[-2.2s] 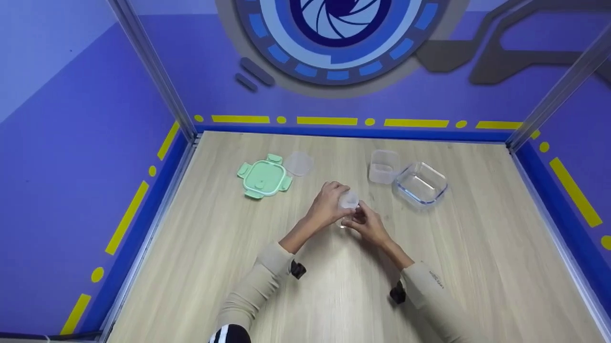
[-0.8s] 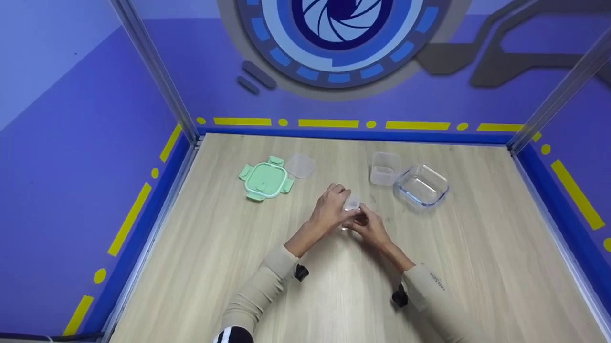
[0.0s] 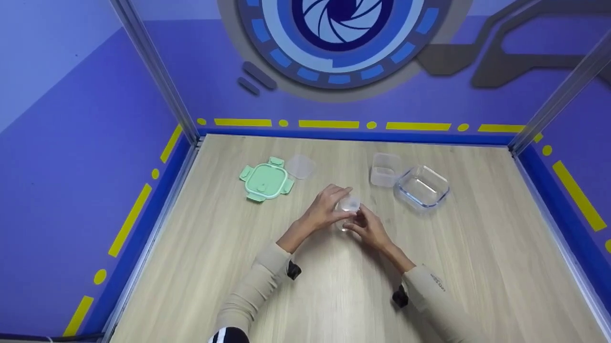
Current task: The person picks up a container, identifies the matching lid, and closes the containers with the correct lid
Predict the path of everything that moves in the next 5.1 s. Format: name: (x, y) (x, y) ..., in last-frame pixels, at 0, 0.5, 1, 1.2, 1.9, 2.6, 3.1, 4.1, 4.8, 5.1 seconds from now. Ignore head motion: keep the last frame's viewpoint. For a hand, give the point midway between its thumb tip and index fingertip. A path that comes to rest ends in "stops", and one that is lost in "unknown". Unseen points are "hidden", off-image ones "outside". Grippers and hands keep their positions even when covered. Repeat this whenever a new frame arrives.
clear cylindrical plastic jar: (347, 216) (346, 218) (348, 218) (350, 218) (351, 219) (416, 222) (464, 211) (469, 199) stops
round translucent jar lid: (350, 202) (350, 203) (352, 204) (354, 205) (355, 205) (423, 209) (474, 201) (479, 188) stops
left hand: (357, 205) (355, 208) (333, 209) (316, 210) (296, 216) (291, 216) (287, 217) (283, 218) stops
right hand: (350, 222) (349, 221) (351, 221) (354, 221) (354, 219) (416, 225) (466, 214) (480, 213) (445, 209) (441, 203)

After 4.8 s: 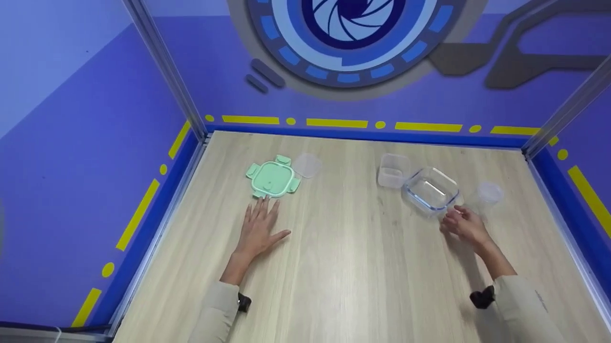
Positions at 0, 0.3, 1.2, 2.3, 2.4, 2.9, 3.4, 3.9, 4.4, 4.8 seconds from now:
square glass container: (432, 191) (430, 191) (422, 212) (365, 208) stops
right hand: (453, 212) (450, 206) (446, 222) (388, 214) (386, 213) stops

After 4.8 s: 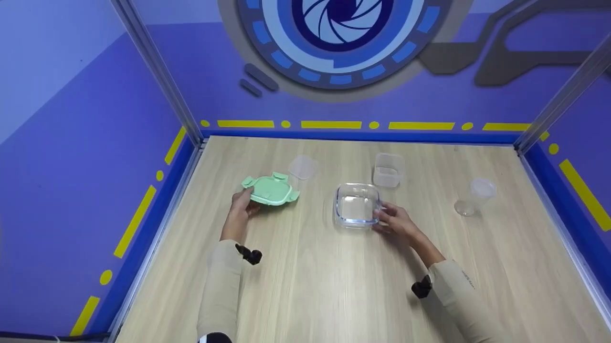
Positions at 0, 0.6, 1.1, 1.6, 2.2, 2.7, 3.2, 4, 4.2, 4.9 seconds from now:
green square lid with latches: (270, 190) (278, 188) (307, 173) (345, 178) (351, 194) (348, 201) stops
left hand: (260, 193) (269, 189) (298, 176) (334, 188) (345, 206) (343, 216) (341, 223) (342, 207) (341, 207) (358, 220)
right hand: (379, 211) (379, 210) (378, 210) (379, 211) (373, 212) (371, 216) (376, 223) (373, 222) (374, 221) (378, 217)

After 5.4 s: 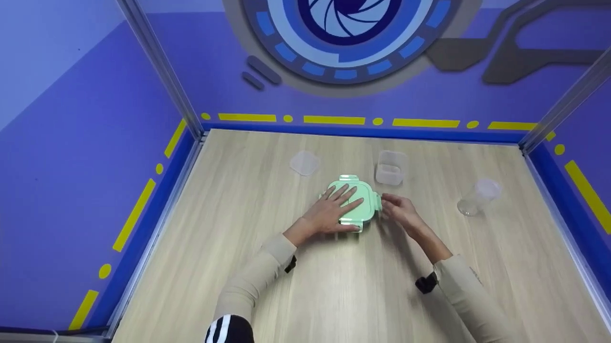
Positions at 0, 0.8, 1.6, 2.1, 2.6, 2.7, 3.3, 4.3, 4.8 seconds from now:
right hand: (385, 202) (373, 210) (366, 207) (368, 205) (371, 203) (371, 203) (376, 196) (375, 209) (378, 203)

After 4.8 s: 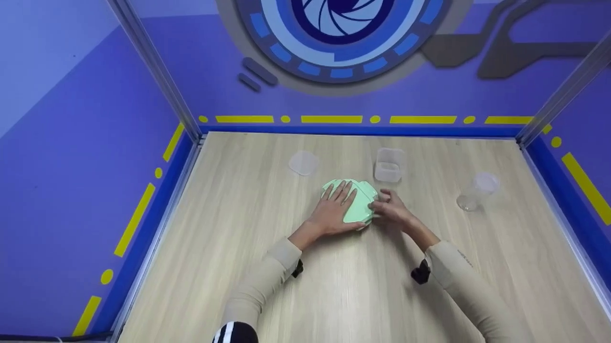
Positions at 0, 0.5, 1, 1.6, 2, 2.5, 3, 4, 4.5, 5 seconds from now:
right hand: (377, 200) (370, 197) (374, 203) (374, 208) (374, 203) (371, 210) (369, 211) (367, 212) (370, 209) (367, 198)

